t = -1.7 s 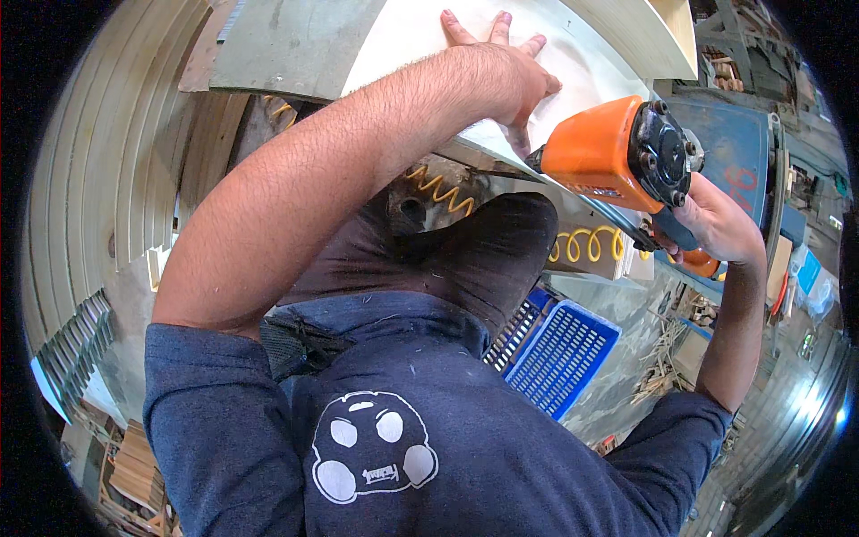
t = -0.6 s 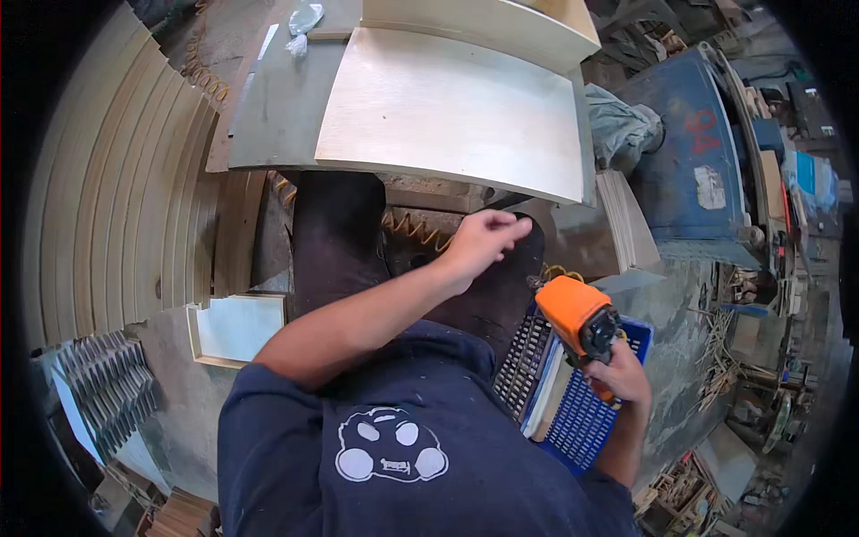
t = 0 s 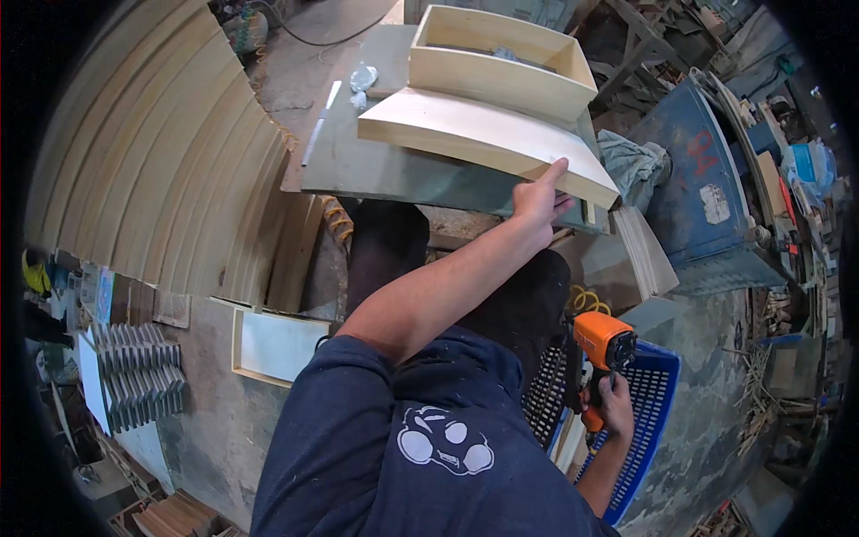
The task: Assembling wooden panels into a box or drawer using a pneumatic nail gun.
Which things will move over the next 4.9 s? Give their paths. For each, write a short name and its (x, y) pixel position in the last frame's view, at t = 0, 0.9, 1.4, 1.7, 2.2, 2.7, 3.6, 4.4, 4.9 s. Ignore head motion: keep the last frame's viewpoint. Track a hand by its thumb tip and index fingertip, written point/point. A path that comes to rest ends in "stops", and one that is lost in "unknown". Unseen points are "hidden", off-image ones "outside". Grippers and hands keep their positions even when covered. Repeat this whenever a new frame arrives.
orange pneumatic nail gun: (600, 356) (599, 357) (616, 355) (620, 338) (526, 280) (502, 254) (500, 253) (551, 259) (608, 285)
shallow wooden drawer with plywood bottom: (486, 140) (429, 193) (496, 225) (520, 195) (507, 186) (496, 177) (496, 175) (502, 183) (509, 201)
left hand: (564, 162)/(556, 174) (438, 253)/(421, 252) (426, 266)/(430, 255) (461, 230)/(464, 232) (475, 249)/(477, 255) (482, 251)/(482, 256) (482, 252)/(481, 256) (479, 250)/(480, 255) (449, 268)/(447, 263)
right hand: (603, 376)/(593, 374) (603, 375)/(593, 373) (620, 377)/(612, 373) (636, 369)/(619, 356) (542, 281)/(566, 313) (514, 249)/(551, 287) (511, 247)/(549, 284) (574, 251)/(591, 294) (642, 289)/(631, 320)

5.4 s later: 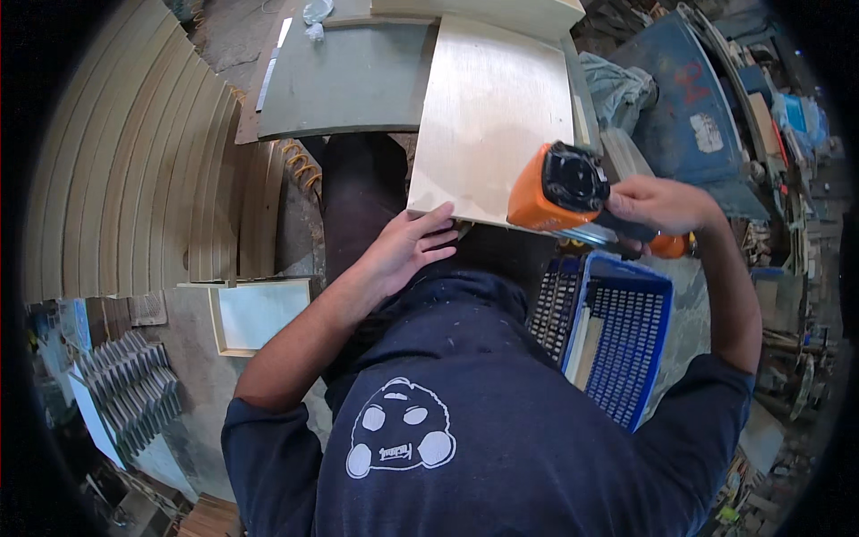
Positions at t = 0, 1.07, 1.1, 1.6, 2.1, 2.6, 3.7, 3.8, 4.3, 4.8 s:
orange pneumatic nail gun: (574, 199) (554, 193) (555, 192) (554, 196) (554, 194) (551, 198) (638, 190) (637, 186) (454, 66) (380, 57)
shallow wooden drawer with plywood bottom: (491, 121) (489, 122) (489, 121) (490, 123) (491, 122) (491, 122) (433, 106) (455, 96) (412, 78) (444, 92)
left hand: (444, 203)/(447, 208) (479, 211)/(486, 216) (479, 212)/(486, 215) (486, 214)/(484, 214) (487, 212)/(484, 213) (484, 212)/(484, 214) (321, 101)/(325, 106) (352, 80)/(354, 86) (366, 151)/(363, 97) (365, 136)/(360, 101)
right hand: (604, 195)/(609, 236) (579, 185)/(593, 226) (579, 184)/(591, 225) (577, 190)/(597, 229) (575, 185)/(598, 226) (570, 192)/(590, 228) (685, 203)/(658, 232) (681, 197)/(655, 226) (487, 38)/(511, 100) (380, 30)/(420, 78)

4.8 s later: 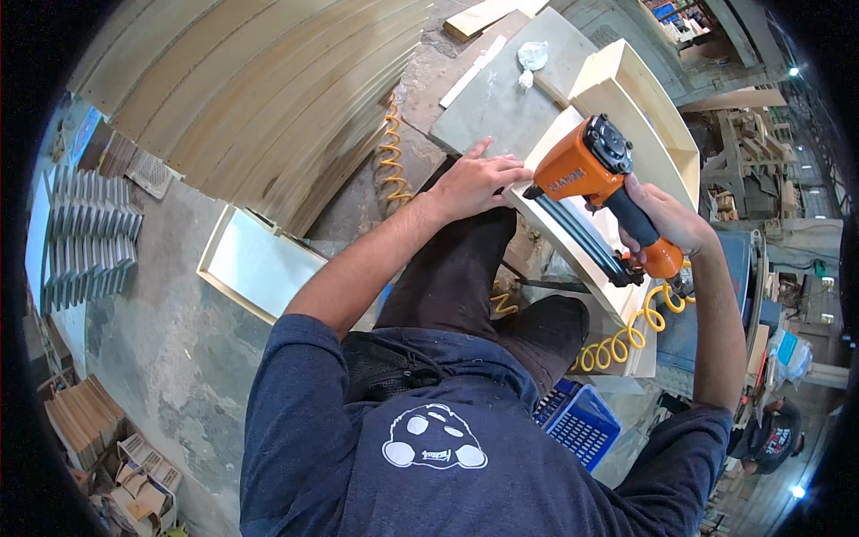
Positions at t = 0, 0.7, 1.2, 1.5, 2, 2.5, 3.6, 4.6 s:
orange pneumatic nail gun: (597, 181) (587, 169) (582, 168) (578, 167) (642, 235) (649, 268) (643, 267) (632, 386)
shallow wooden drawer with plywood bottom: (591, 222) (583, 220) (580, 222) (578, 219) (577, 193) (577, 193) (585, 198) (593, 210)
left hand: (503, 201)/(525, 173) (509, 200)/(523, 173) (506, 198)/(519, 174) (507, 194)/(522, 173) (499, 196)/(522, 165) (554, 255)/(582, 245) (549, 252)/(578, 243) (574, 285)/(546, 275)
right hand: (625, 173)/(603, 215) (616, 156)/(594, 195) (612, 156)/(595, 200) (605, 153)/(596, 201) (674, 231)/(656, 271) (676, 268)/(664, 308) (663, 269)/(639, 294) (642, 409)/(620, 401)

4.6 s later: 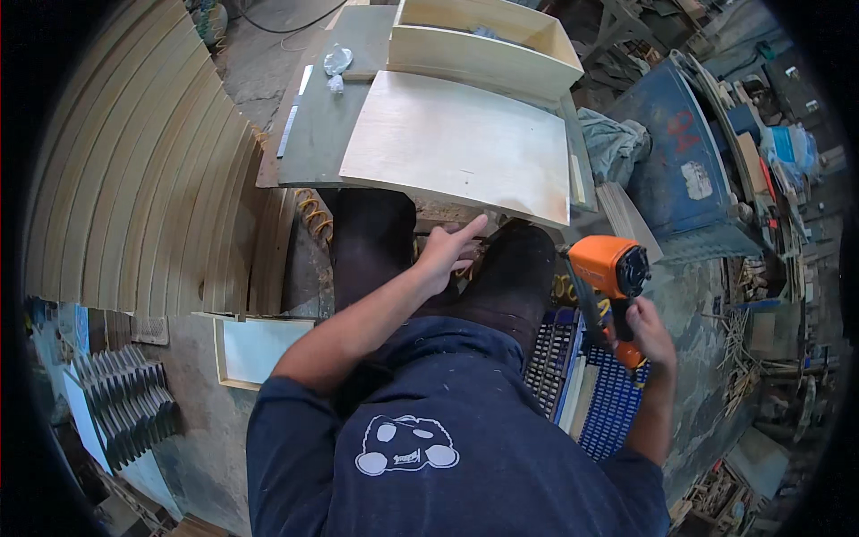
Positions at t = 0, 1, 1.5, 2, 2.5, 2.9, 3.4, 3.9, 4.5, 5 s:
orange pneumatic nail gun: (611, 283) (638, 307) (638, 307) (540, 270) (490, 243) (485, 243) (526, 246) (572, 261) (561, 253) (560, 253)
shallow wooden drawer with plywood bottom: (463, 142) (475, 211) (510, 179) (503, 170) (498, 157) (496, 156) (501, 166) (500, 180) stops
left hand: (483, 220)/(467, 227) (423, 241)/(422, 235) (452, 210)/(455, 225) (458, 237)/(459, 245) (463, 240)/(464, 247) (462, 240)/(464, 246) (458, 237)/(462, 244) (469, 276)/(477, 279) (496, 262)/(507, 269) (498, 265)/(507, 272)
right hand: (632, 303)/(610, 306) (649, 325)/(629, 331) (655, 325)/(628, 329) (574, 270)/(580, 299) (518, 236)/(533, 265) (513, 237)/(532, 263) (557, 237)/(570, 273) (598, 251)/(607, 288) (584, 247)/(599, 278) (579, 247)/(600, 279)

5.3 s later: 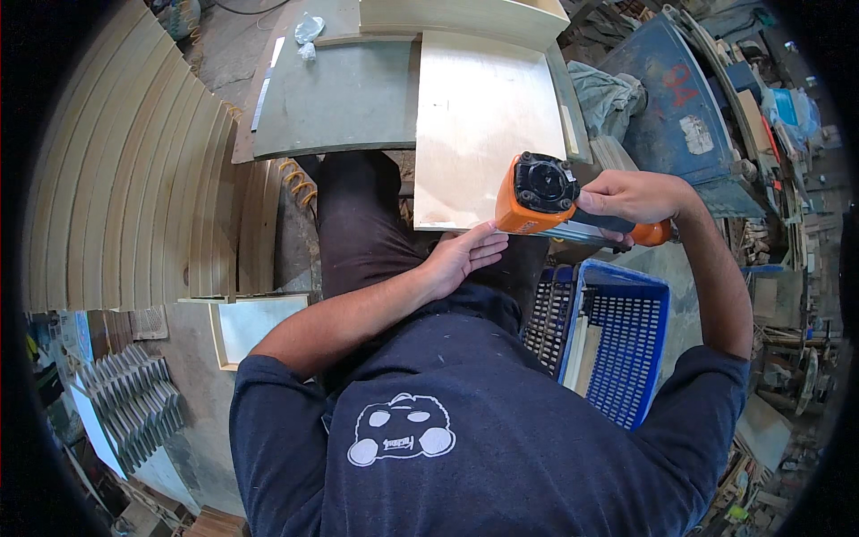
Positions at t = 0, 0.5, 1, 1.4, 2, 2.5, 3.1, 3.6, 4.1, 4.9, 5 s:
orange pneumatic nail gun: (553, 203) (549, 211) (618, 202) (603, 217) (559, 265) (501, 277) (509, 286) stops
shallow wooden drawer with plywood bottom: (487, 130) (490, 133) (423, 151) (393, 141) (395, 118) (416, 87) (434, 79) (432, 75) (441, 103) (426, 114) (429, 118)
left hand: (488, 221)/(499, 228) (485, 217)/(498, 225) (373, 220)/(380, 224) (314, 193)/(310, 191) (342, 154)/(356, 127) (384, 106)/(399, 81) (379, 90)/(395, 67) (248, 80)/(283, 54) (240, 131)/(258, 108) (231, 147)/(244, 128) (228, 149)/(243, 130)
right hand: (575, 195)/(602, 232) (567, 203)/(596, 228) (654, 209)/(640, 239) (644, 224)/(628, 251) (564, 308)/(569, 262) (496, 315)/(521, 263) (526, 224)/(584, 179) (518, 142)/(541, 97) (514, 146)/(565, 70) (544, 162)/(589, 95) (558, 165)/(609, 103)

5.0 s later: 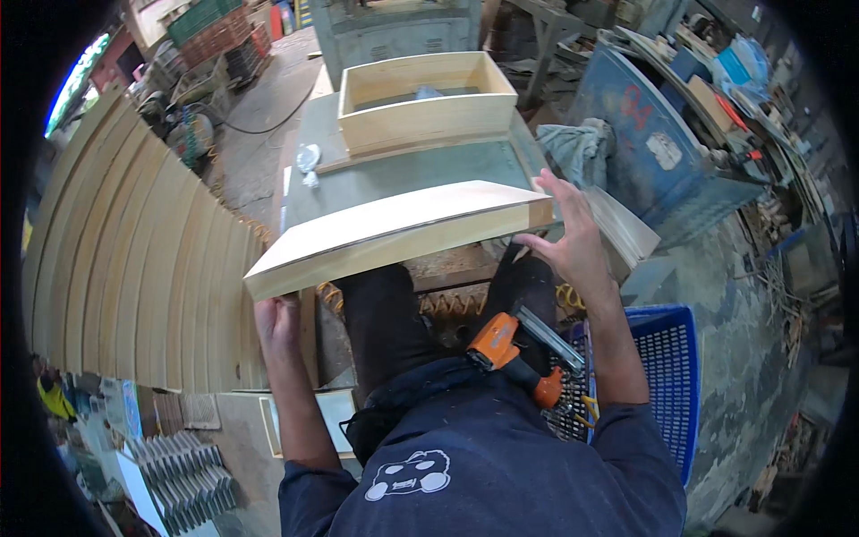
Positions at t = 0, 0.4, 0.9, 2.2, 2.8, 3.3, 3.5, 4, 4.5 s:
orange pneumatic nail gun: (514, 354) (514, 354) (514, 354) (514, 354) (512, 354) (544, 351) (639, 320) (672, 314) (666, 312)
shallow wooden drawer with plywood bottom: (403, 234) (404, 243) (425, 253) (431, 225) stops
left hand: (261, 271)/(270, 256) (263, 285)/(278, 269) (300, 275)/(317, 272) (326, 239)/(322, 235) (313, 236)/(300, 224) (323, 245)/(317, 232) (405, 265)/(404, 250) (557, 353)/(552, 290) (548, 356)/(503, 318)
right hand: (520, 241)/(542, 172) (533, 250)/(537, 207) (530, 283)/(541, 251) (527, 233)/(524, 223) (523, 399)/(539, 372) (568, 394)/(571, 363) (627, 374)/(626, 335) (666, 331)/(650, 334) (655, 334)/(642, 339)

